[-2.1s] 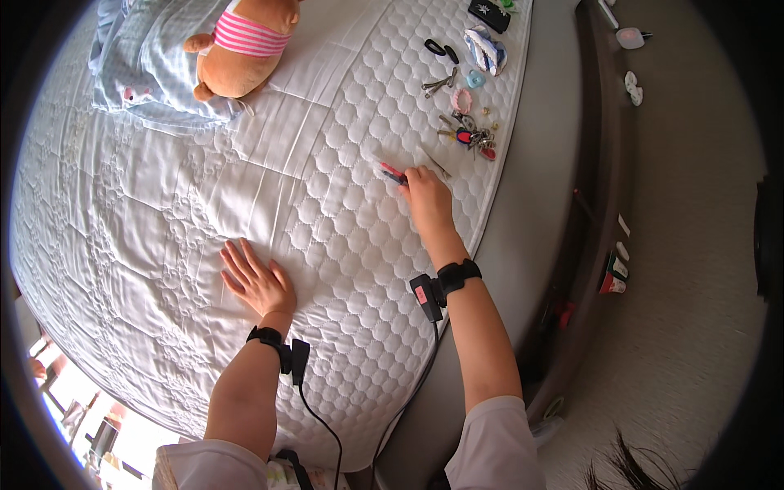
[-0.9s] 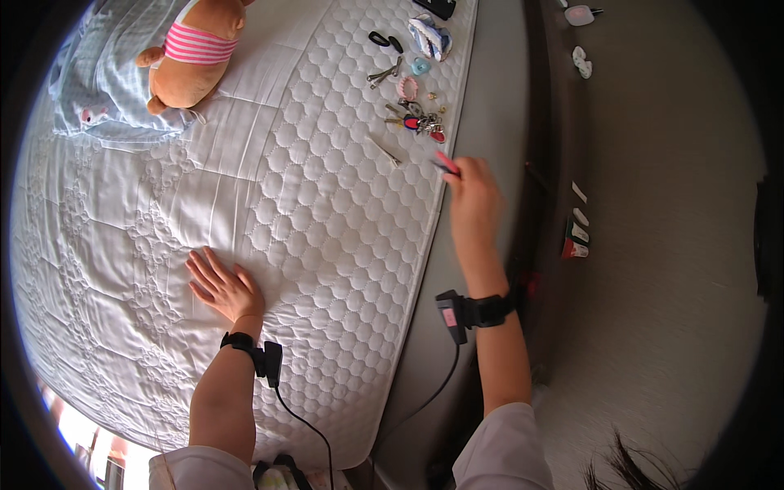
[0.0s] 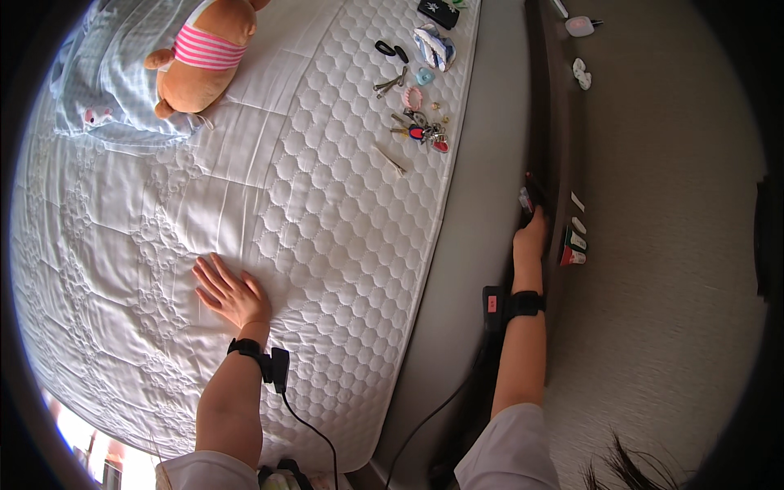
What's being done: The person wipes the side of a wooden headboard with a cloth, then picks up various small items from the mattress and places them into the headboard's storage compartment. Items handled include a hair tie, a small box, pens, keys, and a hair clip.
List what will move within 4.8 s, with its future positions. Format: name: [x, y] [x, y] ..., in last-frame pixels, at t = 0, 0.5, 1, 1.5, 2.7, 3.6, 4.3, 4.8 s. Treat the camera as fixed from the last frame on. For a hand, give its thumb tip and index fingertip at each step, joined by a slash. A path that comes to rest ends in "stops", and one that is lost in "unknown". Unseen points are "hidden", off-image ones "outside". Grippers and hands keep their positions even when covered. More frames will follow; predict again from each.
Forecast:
pink and blue pen-like razors: [526, 200] [521, 196] [522, 210] [520, 218] stops
right hand: [530, 222]/[537, 206] [515, 191]/[525, 189] [513, 202]/[519, 203] [513, 213]/[521, 208] [529, 177]/[531, 179] [526, 190]/[527, 191] [379, 246]/[422, 223] [325, 280]/[396, 261]

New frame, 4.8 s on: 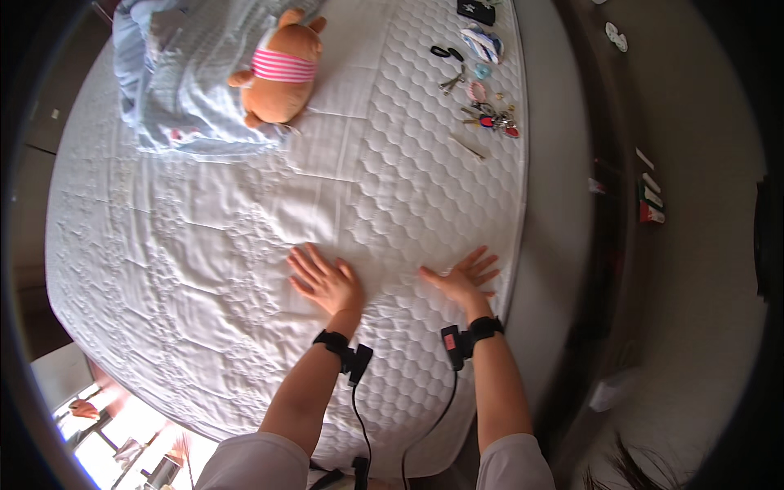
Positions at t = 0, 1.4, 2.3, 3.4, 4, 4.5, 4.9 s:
thin metal pick tool: [468, 147] [468, 147] [461, 168] [587, 111] hidden hidden hidden
left hand: [337, 261]/[305, 242] [358, 198]/[290, 163] [351, 199]/[305, 151] [413, 92]/[411, 68] [365, 114]/[377, 88] stops
right hand: [417, 271]/[486, 251] [464, 180]/[480, 162] [450, 197]/[461, 193] [589, 146]/[597, 150] [604, 163]/[607, 164] [603, 165]/[608, 171] [604, 173]/[606, 172]

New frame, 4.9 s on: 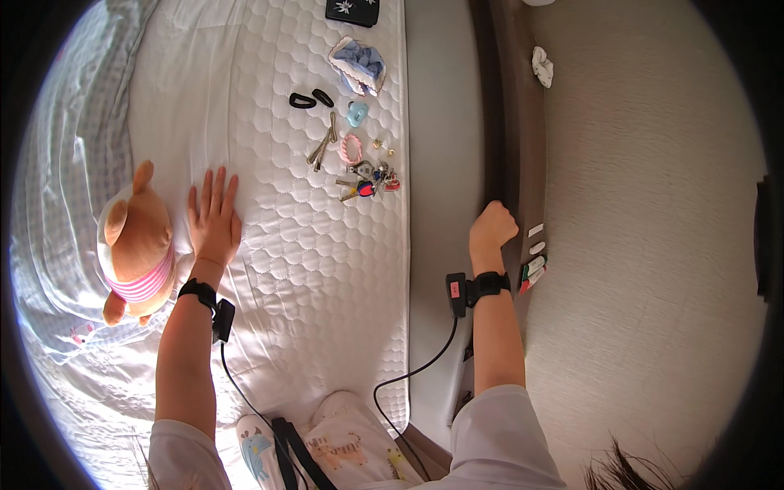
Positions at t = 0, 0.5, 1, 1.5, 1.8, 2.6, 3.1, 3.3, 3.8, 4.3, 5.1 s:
bunch of keys with heart charm: [370, 183] [370, 183] [363, 186] [456, 159] [492, 167] [498, 158] [503, 138] [495, 129] stops
right hand: [489, 215]/[491, 215] [379, 210]/[395, 175] [364, 200]/[372, 183] [461, 169]/[461, 166] [509, 175]/[505, 170] [504, 171]/[503, 176] [491, 177]/[506, 157] [487, 163]/[498, 146] [406, 158]/[410, 137] [376, 153]/[377, 143] [494, 137]/[495, 124]

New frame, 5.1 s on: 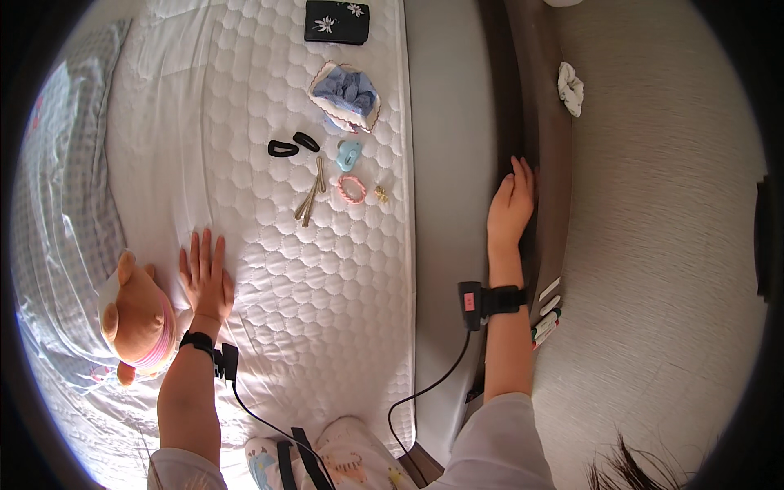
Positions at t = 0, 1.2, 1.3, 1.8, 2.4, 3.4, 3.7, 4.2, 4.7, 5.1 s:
small gold claw clip: [381, 194] [381, 192] [388, 194] [503, 175] [512, 171] stops
pink braided hair tie: [352, 187] [352, 187] [352, 187] [352, 187] [352, 187] [371, 177] [509, 128] [527, 162] stops
right hand: [510, 177]/[512, 159] [379, 195]/[385, 185] [384, 195]/[389, 187] [496, 178]/[503, 169] [515, 173]/[511, 161] [377, 196]/[380, 188] [503, 150]/[507, 141] [531, 167]/[532, 164] [527, 171]/[526, 160] [508, 174]/[512, 163]

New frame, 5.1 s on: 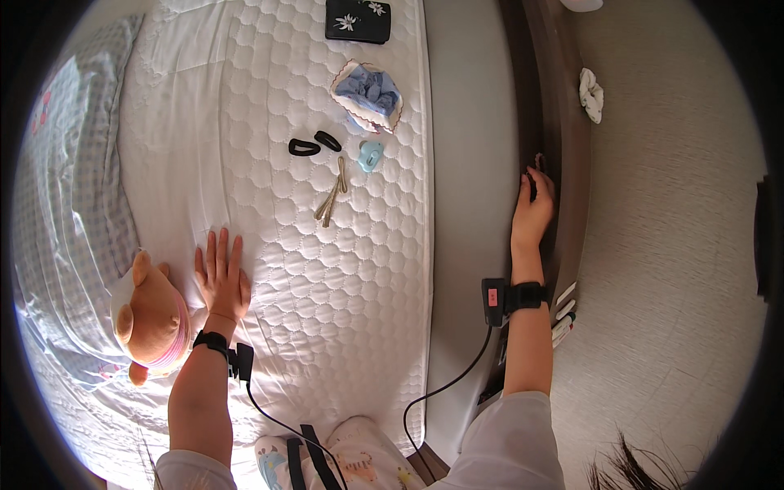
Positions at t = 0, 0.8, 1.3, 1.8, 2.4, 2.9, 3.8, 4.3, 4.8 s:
long metal hair clip: [330, 208] [330, 208] [330, 208] [330, 208] [330, 208] [330, 208] [331, 188] [383, 165] [524, 164]
left hand: [239, 271]/[236, 237] [241, 272]/[239, 237] [238, 271]/[234, 236] [239, 272]/[234, 237] [238, 272]/[233, 238] [238, 272]/[232, 238] [330, 202]/[330, 189] [370, 176]/[378, 163] [512, 162]/[523, 156]
right hand: [527, 178]/[530, 168] [340, 192]/[351, 184] [422, 201]/[428, 202] [519, 161]/[522, 179] [521, 171]/[526, 159] [394, 222]/[405, 192] [374, 229]/[386, 196] stops

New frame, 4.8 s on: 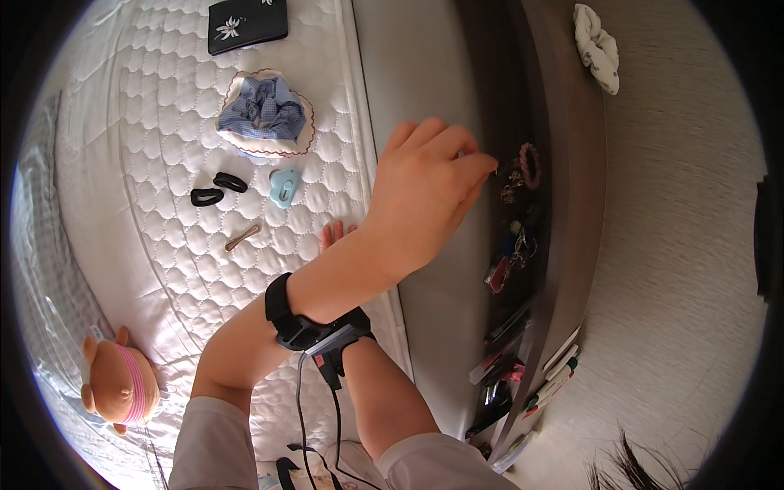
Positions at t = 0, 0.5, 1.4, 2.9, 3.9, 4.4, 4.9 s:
left hand: [473, 172]/[490, 162] [490, 201]/[513, 188] [490, 226]/[501, 213] [255, 238]/[247, 217] [489, 151]/[498, 143] [460, 143]/[478, 122] [202, 175]/[135, 163]

